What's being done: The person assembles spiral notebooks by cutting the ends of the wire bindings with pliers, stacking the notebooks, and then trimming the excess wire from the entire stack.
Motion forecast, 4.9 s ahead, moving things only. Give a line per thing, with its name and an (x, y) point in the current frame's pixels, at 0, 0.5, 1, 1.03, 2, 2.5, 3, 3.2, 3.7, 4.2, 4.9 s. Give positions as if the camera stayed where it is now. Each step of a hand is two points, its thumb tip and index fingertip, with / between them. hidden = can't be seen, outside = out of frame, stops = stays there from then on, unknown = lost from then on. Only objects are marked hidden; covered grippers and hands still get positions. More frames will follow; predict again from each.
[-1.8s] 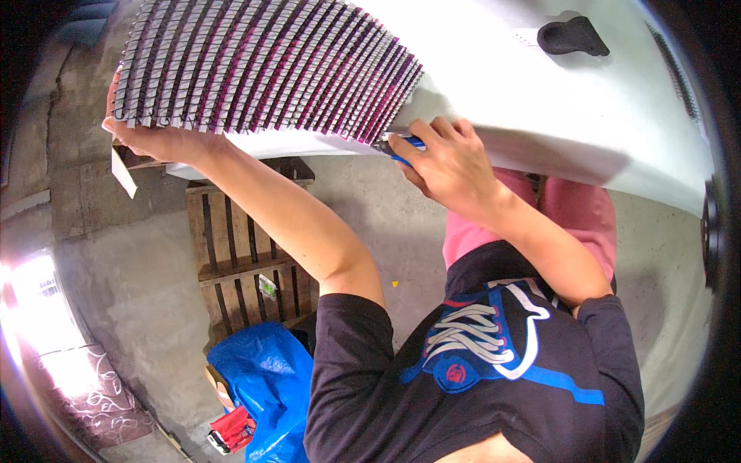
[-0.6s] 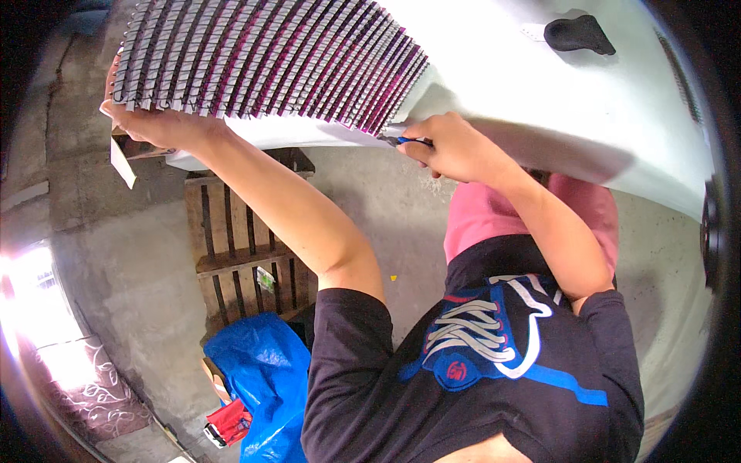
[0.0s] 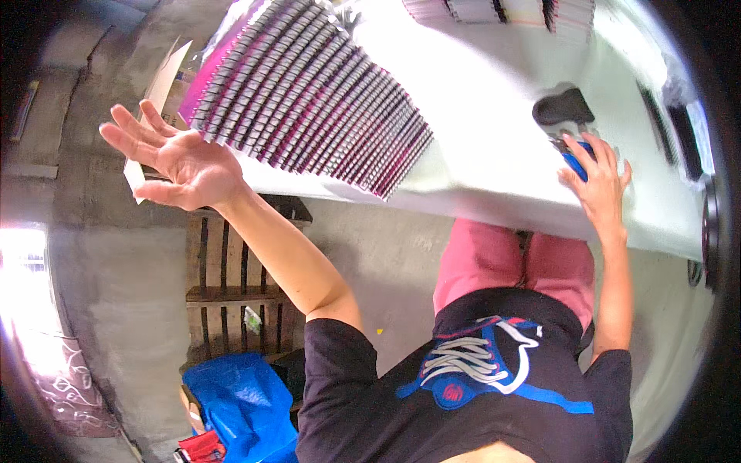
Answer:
stack of purple spiral notebooks: (307, 102) (312, 98) (326, 98) (329, 102) (378, 78) (384, 79) (373, 86) (337, 100) (307, 112) (310, 110) (302, 113)
left hand: (135, 192)/(121, 116) (295, 118)/(322, 95) (335, 154)/(358, 139) (337, 158)/(359, 142) (375, 186)/(339, 153) (402, 202)/(379, 203) (284, 197)/(290, 142) (297, 182)/(308, 125) (303, 186)/(322, 127) unknown
right hand: (563, 172)/(570, 138) (434, 143)/(423, 140) (413, 120)/(406, 119) (413, 118)/(404, 119) (442, 199)/(438, 124) (455, 158)/(430, 139) (449, 42)/(399, 56) (412, 54)/(385, 54) (392, 66)/(368, 80) outside/(333, 1) (380, 35)/(330, 49)

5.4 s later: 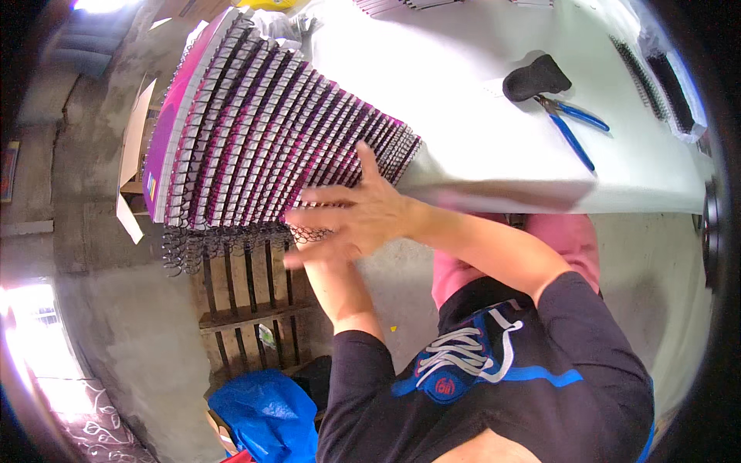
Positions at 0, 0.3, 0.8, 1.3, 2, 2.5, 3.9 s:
blue-handled cutting pliers: (568, 124) (568, 124) (568, 124) (568, 124) (568, 124) (568, 124) (421, 212)
right hand: (323, 270)/(288, 260) (312, 254)/(285, 259) (339, 247)/(311, 240) (360, 222)/(333, 164) (202, 55)/(218, 24) (521, 199)/(517, 184) (438, 229)/(422, 199)

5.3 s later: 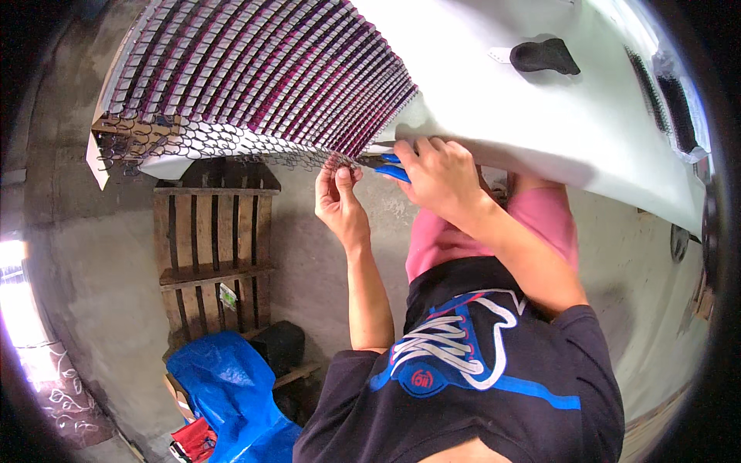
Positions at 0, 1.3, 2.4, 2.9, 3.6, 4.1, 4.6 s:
bunch of black wire offcuts: hidden hidden (351, 187) (342, 198) (332, 192) (325, 188) (336, 188)
left hand: (342, 168)/(338, 158) (345, 176)/(346, 166) (337, 179)/(344, 166) (316, 198)/(329, 174) (332, 167)/(328, 155) (331, 169)/(329, 156) (318, 180)/(329, 167)
right hand: (394, 176)/(406, 152) (393, 177)/(400, 147) (400, 171)/(400, 147) (400, 170)/(398, 133) (389, 174)/(398, 148) (379, 171)/(390, 140) (384, 172)/(392, 139)

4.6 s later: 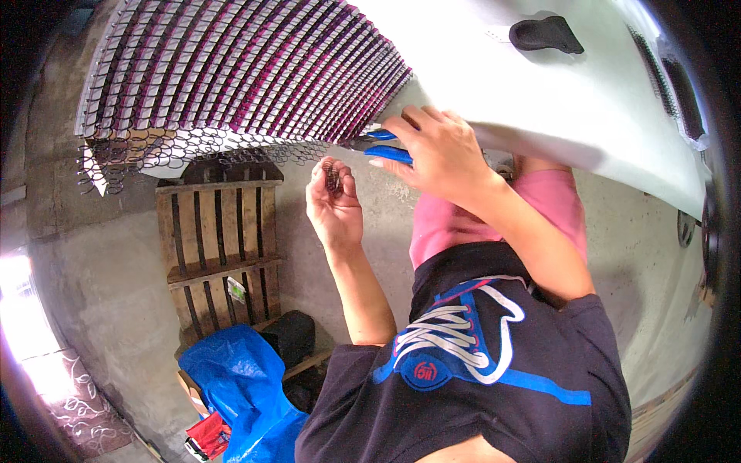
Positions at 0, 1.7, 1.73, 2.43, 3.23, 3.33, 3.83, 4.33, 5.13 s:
blue-handled cutting pliers: (380, 144) (366, 136) (365, 137) (367, 135) (365, 135) (361, 134) (354, 138) (354, 140) (345, 138)
bunch of black wire offcuts: (332, 179) (307, 175) (308, 175) (300, 180) (320, 173) (314, 168) (299, 156) (298, 157) (290, 167)
left hand: (313, 173)/(324, 158) (310, 157)/(312, 147) (310, 157)/(313, 147) (306, 162)/(300, 148) (295, 172)/(301, 151) (288, 173)/(295, 147) (290, 161)/(292, 152) (298, 157)/(296, 151) (296, 156)/(291, 145)
right hand: (380, 161)/(387, 126) (373, 153)/(376, 121) (372, 153)/(375, 121) (377, 150)/(379, 117) (377, 149)/(376, 117) (372, 150)/(370, 116) (369, 155)/(369, 124) (365, 158)/(367, 127) (350, 158)/(361, 123)

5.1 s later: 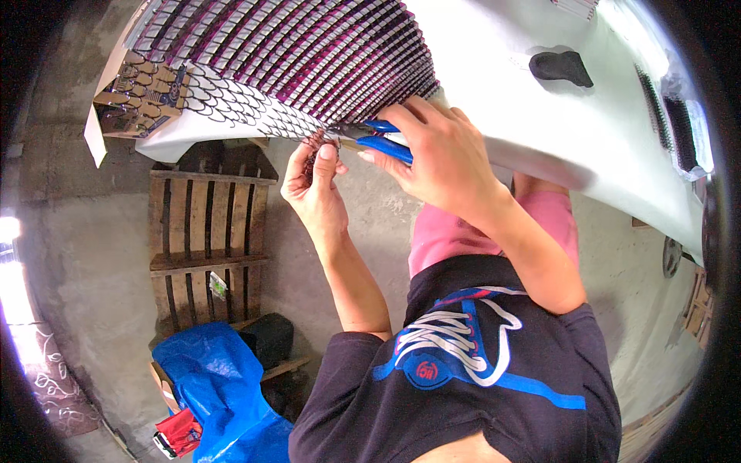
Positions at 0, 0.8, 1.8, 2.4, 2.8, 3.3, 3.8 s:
blue-handled cutting pliers: (374, 135) (368, 133) (368, 131) (364, 125) (367, 123) (372, 120) (363, 126)
left hand: (321, 147)/(316, 135) (317, 146)/(309, 132) (309, 141)/(303, 128) (305, 146)/(293, 126) (301, 148)/(295, 124) (298, 147)/(295, 124) (304, 149)/(298, 125)
right hand: (376, 156)/(391, 123) (379, 156)/(387, 119) (382, 150)/(390, 121) (374, 146)/(382, 111) (375, 144)/(379, 100) (382, 144)/(382, 100) (375, 145)/(382, 111)

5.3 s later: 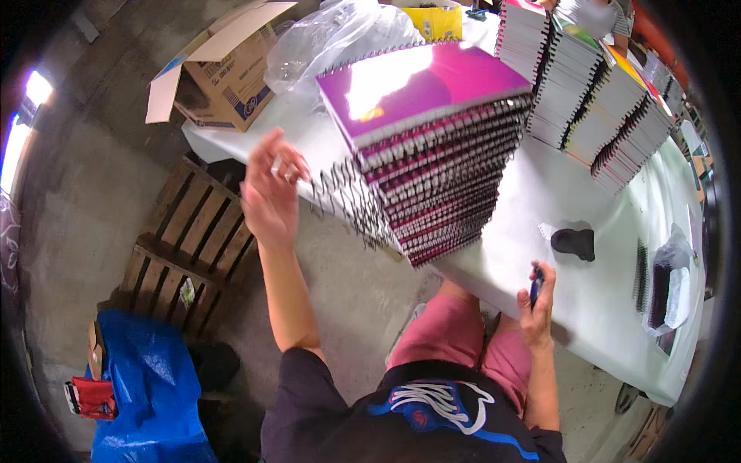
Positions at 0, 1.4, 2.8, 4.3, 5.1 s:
blue-handled cutting pliers: (536, 284) (419, 249) (414, 243) (411, 234) (408, 232)
left hand: (234, 192)/(267, 130) (360, 230)/(364, 218) (361, 235)/(362, 215) (355, 212)/(358, 209) (357, 221)/(357, 221)
right hand: (511, 292)/(527, 265) (433, 268)/(439, 248) (420, 264)/(430, 240) (430, 253)/(433, 228) (418, 253)/(431, 226)

